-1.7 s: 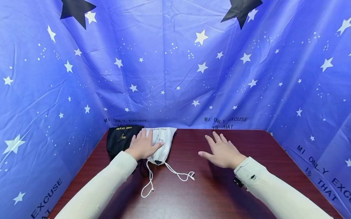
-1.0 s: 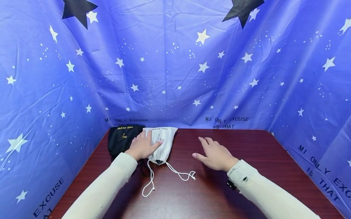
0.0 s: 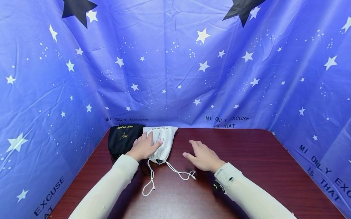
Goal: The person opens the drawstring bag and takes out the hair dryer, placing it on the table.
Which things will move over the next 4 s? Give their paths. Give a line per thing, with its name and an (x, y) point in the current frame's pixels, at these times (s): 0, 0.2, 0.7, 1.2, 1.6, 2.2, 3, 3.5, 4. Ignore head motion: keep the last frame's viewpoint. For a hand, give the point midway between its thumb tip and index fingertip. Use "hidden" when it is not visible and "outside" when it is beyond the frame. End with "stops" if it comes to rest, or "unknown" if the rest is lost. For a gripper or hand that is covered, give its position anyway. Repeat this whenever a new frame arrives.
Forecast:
right hand: (191, 147) (189, 148) (185, 150) (182, 151) (179, 150) (176, 147) (171, 147) (168, 149) (168, 150)

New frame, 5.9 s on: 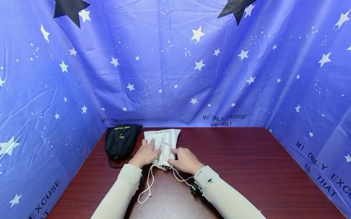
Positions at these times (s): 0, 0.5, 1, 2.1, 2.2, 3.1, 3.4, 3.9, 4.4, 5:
white drawstring bag: (163, 147) (165, 149) (167, 150) (172, 154) (173, 153) (178, 156) (178, 156) stops
left hand: (161, 144) (163, 145) (165, 147) (170, 150) (171, 151) (175, 155) (175, 157) (177, 158) (176, 164) (175, 176)
right hand: (173, 155) (176, 157) (178, 158) (185, 165) (187, 168) (193, 172) (194, 173) (196, 175) (196, 176) (197, 181)

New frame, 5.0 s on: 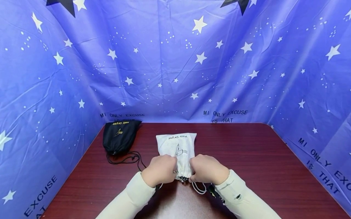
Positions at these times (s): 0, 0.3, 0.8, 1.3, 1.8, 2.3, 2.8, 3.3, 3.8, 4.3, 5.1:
white drawstring bag: (180, 155) (180, 154) (180, 154) (180, 154) (180, 152) (180, 150) (180, 148) stops
left hand: (175, 173) (177, 176) (179, 177) (179, 175) (180, 172) (180, 168) (182, 164) (181, 161) stops
right hand: (198, 178) (197, 180) (195, 181) (197, 178) (199, 174) (201, 169) (200, 164) (200, 161) stops

